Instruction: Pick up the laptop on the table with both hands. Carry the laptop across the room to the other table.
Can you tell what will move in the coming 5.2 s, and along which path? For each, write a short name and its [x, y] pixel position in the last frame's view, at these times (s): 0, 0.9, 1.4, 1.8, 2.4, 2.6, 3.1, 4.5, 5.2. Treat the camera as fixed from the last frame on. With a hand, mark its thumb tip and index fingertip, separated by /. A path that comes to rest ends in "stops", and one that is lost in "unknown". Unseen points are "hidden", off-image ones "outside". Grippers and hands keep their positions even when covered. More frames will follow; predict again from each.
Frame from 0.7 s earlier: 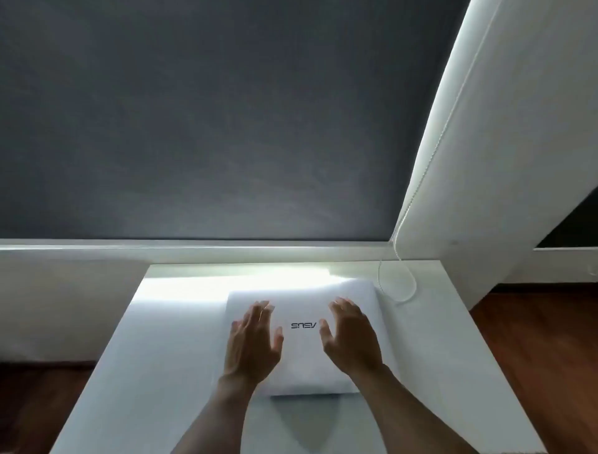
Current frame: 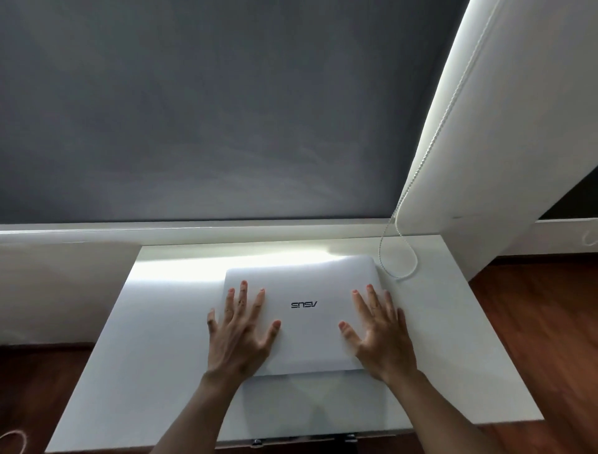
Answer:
white ASUS laptop: [305, 311] [305, 311] [295, 357] outside outside hidden hidden hidden hidden
left hand: [275, 321]/[260, 288] [279, 324]/[240, 292] [262, 401]/[215, 356] outside unknown
right hand: [345, 323]/[359, 288] [366, 321]/[384, 290] [352, 342]/[355, 298] [301, 406]/[279, 355] outside outside unknown

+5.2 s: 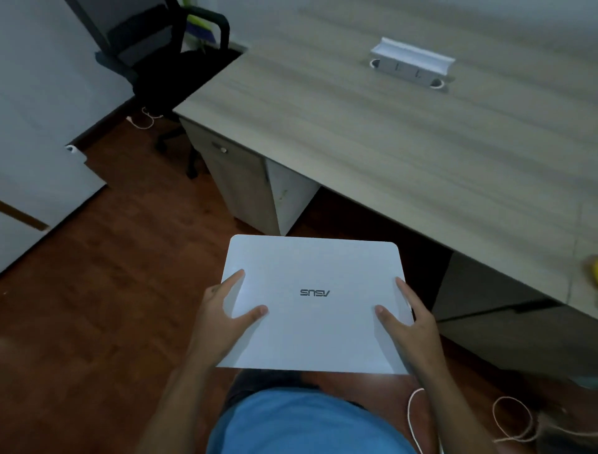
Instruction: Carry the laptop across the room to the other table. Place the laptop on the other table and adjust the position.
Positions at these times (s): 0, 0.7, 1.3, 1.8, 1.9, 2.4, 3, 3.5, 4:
white ASUS laptop: [315, 301] [352, 158] [380, 126] [375, 128] [375, 129] [375, 125] [373, 132] [388, 108] [392, 101]
left hand: [264, 305]/[240, 267] [320, 147]/[314, 127] [350, 119]/[343, 103] [346, 124]/[340, 105] [345, 124]/[339, 106] [351, 125]/[342, 106] [339, 148]/[338, 121] [355, 125]/[354, 98] [358, 120]/[359, 90]
right hand: [378, 309]/[395, 280] [389, 180]/[418, 169] [411, 144]/[436, 136] [404, 145]/[434, 135] [402, 145]/[433, 137] [397, 145]/[432, 140] [379, 170]/[420, 153] [393, 143]/[431, 129] [397, 136]/[435, 123]

